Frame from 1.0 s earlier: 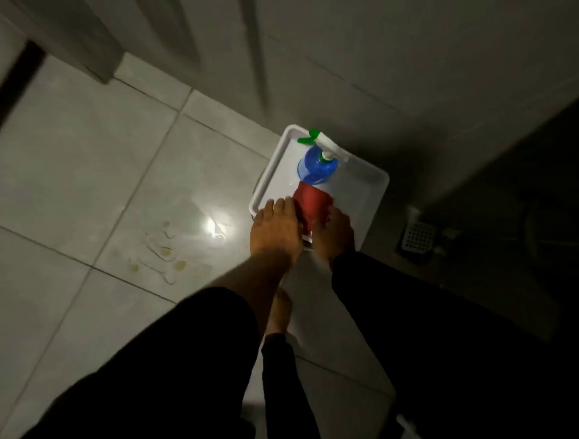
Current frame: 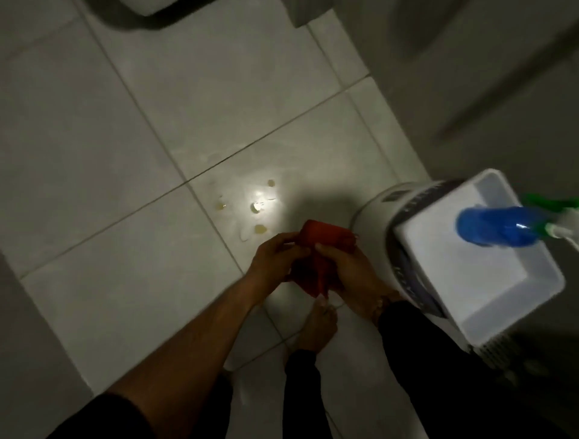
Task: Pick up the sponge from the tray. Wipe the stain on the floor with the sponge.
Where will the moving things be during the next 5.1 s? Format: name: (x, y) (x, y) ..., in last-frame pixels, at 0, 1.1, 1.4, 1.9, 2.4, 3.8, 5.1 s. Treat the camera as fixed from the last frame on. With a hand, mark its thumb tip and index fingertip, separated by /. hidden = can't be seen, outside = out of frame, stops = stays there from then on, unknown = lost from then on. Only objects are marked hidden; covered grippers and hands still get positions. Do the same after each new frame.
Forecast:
red sponge cloth: (320, 254) (234, 214) (246, 247) (278, 201) (247, 175) (270, 173) (241, 179)
left hand: (306, 248)/(303, 237) (193, 236)/(173, 223) stops
right hand: (317, 248)/(312, 242) (227, 222)/(220, 198) (239, 257)/(233, 235) (267, 206)/(276, 181) (247, 189)/(249, 164) (260, 185)/(271, 160) (236, 201)/(235, 175)

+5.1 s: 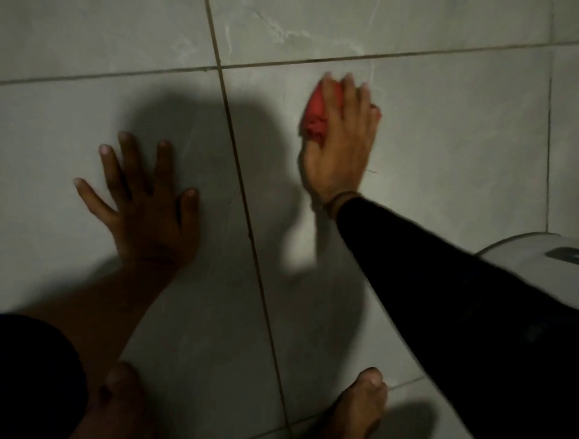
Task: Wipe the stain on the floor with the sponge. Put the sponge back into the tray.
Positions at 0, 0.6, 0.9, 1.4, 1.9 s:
red sponge cloth: (332, 113) outside outside outside outside
left hand: (186, 190)/(154, 146) (424, 417)/(421, 410) unknown
right hand: (302, 154)/(320, 102) (496, 438)/(464, 394) outside outside outside

